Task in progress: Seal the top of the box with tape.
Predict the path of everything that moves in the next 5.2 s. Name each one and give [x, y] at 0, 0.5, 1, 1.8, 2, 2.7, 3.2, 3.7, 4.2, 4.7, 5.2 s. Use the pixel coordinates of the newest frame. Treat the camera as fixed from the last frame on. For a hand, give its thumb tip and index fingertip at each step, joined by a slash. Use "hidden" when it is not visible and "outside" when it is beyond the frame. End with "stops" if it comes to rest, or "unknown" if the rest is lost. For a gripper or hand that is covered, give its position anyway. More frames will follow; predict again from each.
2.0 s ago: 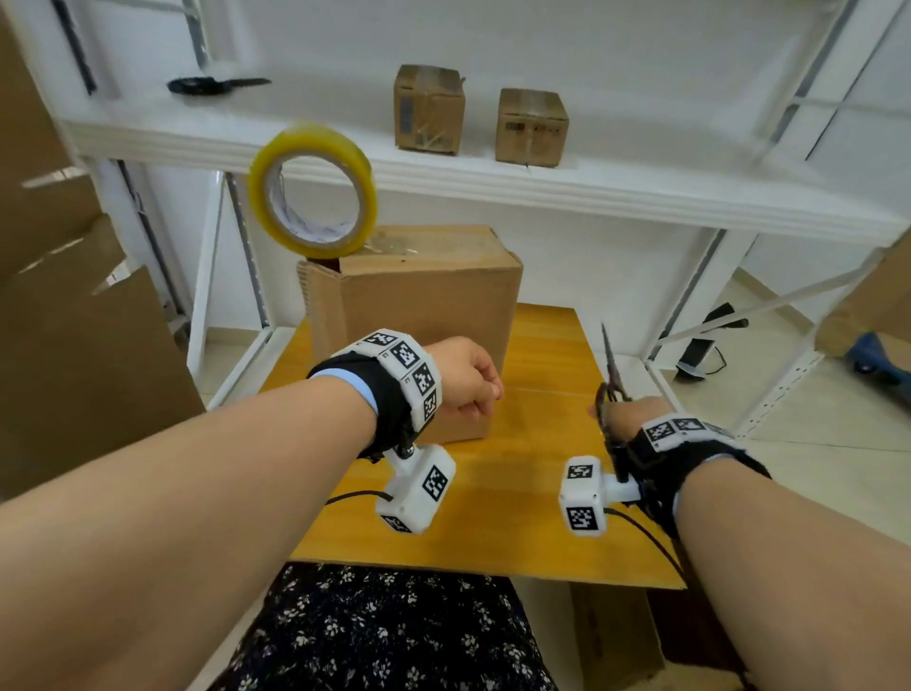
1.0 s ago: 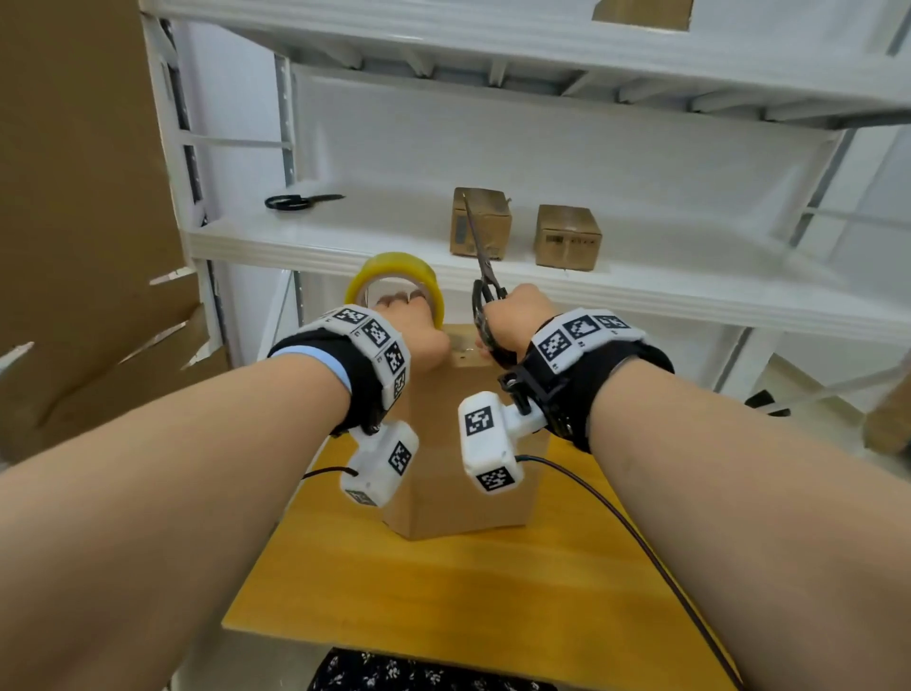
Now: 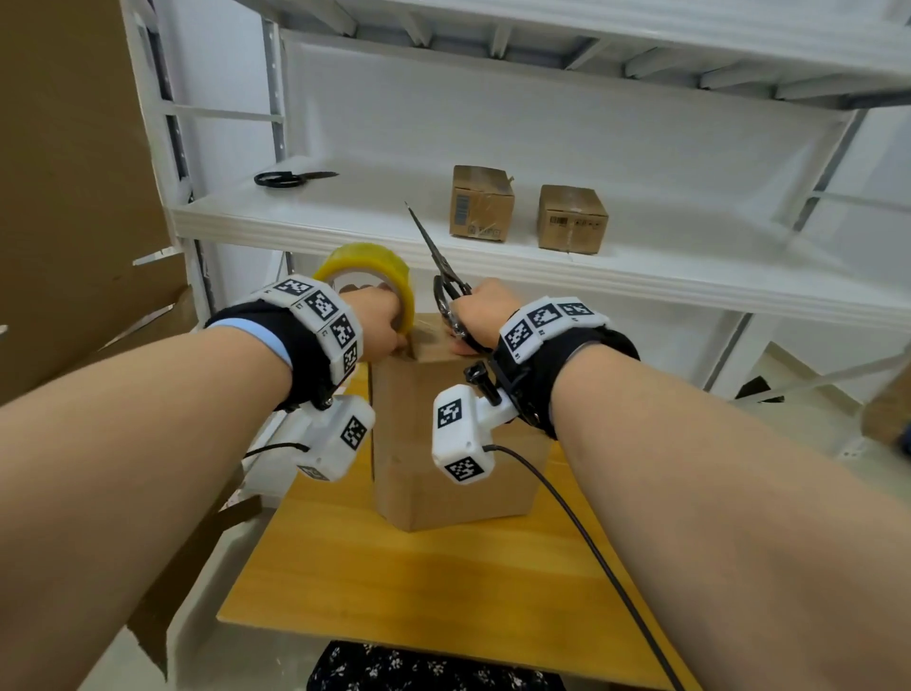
yellow tape roll: [364, 288] [368, 307] [363, 310] [361, 310] [366, 311] [359, 307] [342, 305] [338, 303] [411, 232] [571, 295] [559, 308]
large black-handled scissors: [447, 282] [498, 267] [500, 379] [482, 370] [476, 366] [471, 359] [468, 359] [485, 301] [661, 341] [623, 448] [593, 532]
left hand: [406, 338]/[391, 326] [421, 336]/[404, 340] [417, 334]/[402, 334] [421, 329]/[402, 337] [422, 329]/[404, 331] [416, 332]/[400, 334] [403, 321]/[385, 329] [401, 331]/[384, 331] [486, 248]/[463, 256] [646, 326]/[624, 324] [644, 339]/[613, 334]
right hand: [446, 319]/[445, 325] [469, 301]/[477, 310] [494, 306]/[488, 432] [467, 302]/[460, 426] [466, 291]/[458, 409] [464, 280]/[453, 392] [465, 285]/[448, 412] [526, 212]/[437, 351] [647, 293]/[610, 343] unknown

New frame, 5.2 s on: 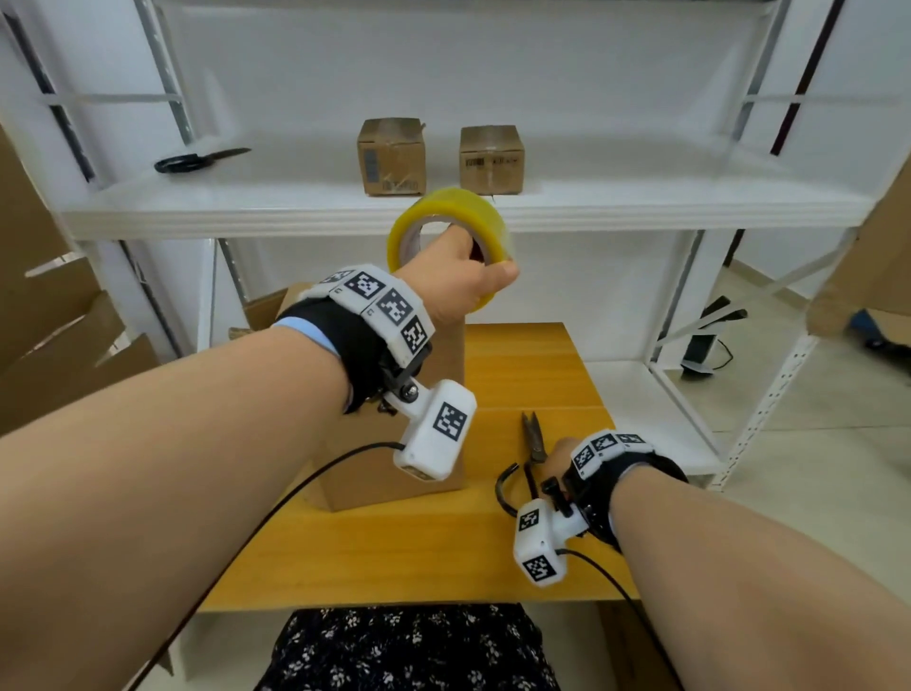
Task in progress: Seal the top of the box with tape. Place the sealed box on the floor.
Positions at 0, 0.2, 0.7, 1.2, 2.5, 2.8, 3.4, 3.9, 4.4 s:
yellow tape roll: [448, 246] [443, 242] [395, 192] [354, 205] [323, 208] [342, 194] [543, 261] [551, 425] [545, 450]
large black-handled scissors: [528, 466] [525, 471] [531, 486] stops
left hand: [527, 263]/[506, 264] [524, 263]/[506, 256] [479, 232]/[457, 230] [447, 250]/[425, 240] [377, 230]/[377, 148] [377, 219]/[376, 137] [531, 194]/[473, 161] [518, 256]/[495, 211] [316, 246]/[300, 179]
right hand: [541, 467]/[556, 470] [542, 487]/[553, 494] [506, 201]/[472, 256] [432, 210]/[436, 216] [372, 151]/[377, 166] [400, 141]/[436, 173] [548, 261]/[551, 270] [555, 420]/[560, 411] [468, 240]/[455, 218]

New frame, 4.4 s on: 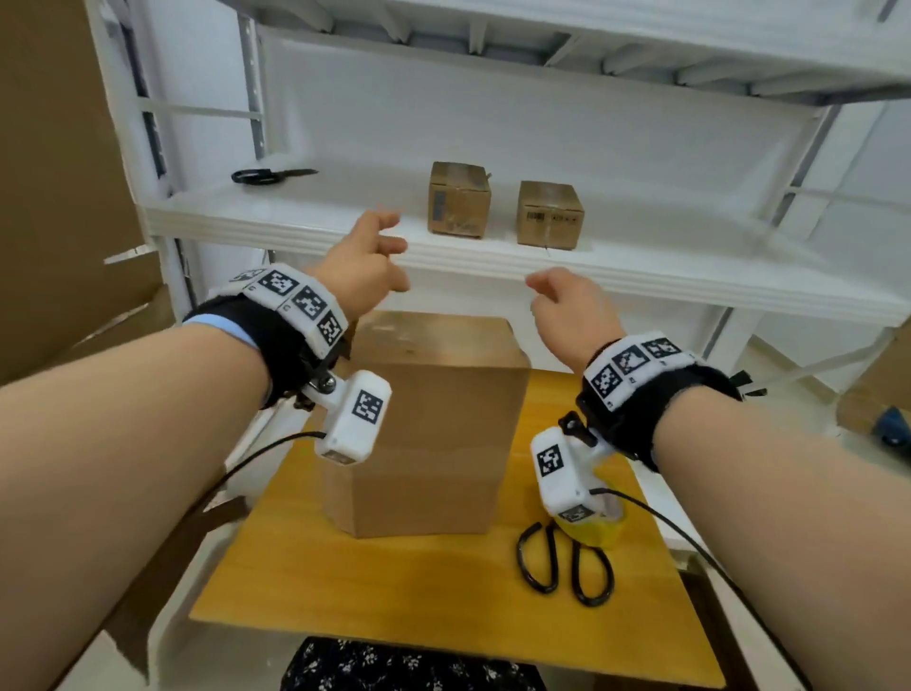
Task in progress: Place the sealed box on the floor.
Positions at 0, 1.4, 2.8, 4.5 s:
large brown cardboard box: [424, 423] [424, 423] [430, 416] [386, 449]
left hand: [405, 283]/[397, 220] [385, 386]/[348, 275] [362, 402]/[372, 370] [287, 386]/[284, 391]
right hand: [543, 297]/[530, 273] [361, 344]/[357, 317] [405, 359]/[424, 309] [427, 423]/[459, 406]

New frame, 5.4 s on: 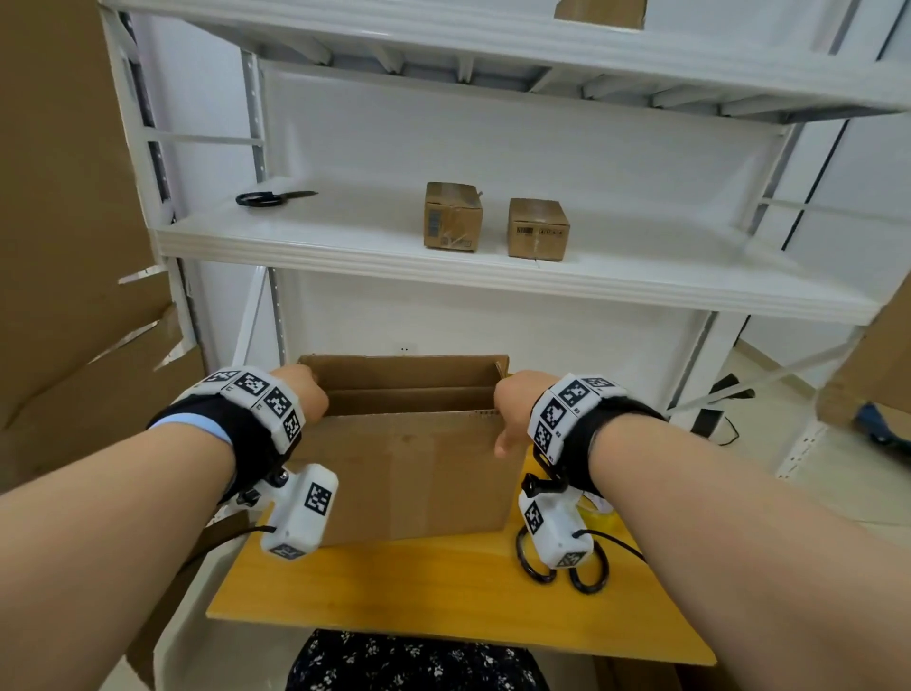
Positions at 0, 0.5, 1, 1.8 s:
large brown cardboard box: [408, 449] [510, 313] [858, 446] outside
left hand: [303, 393]/[305, 384] [390, 274]/[410, 233] [748, 366]/[733, 309] [877, 588]/[870, 589]
right hand: [486, 456]/[519, 433] [615, 345]/[643, 355] outside outside

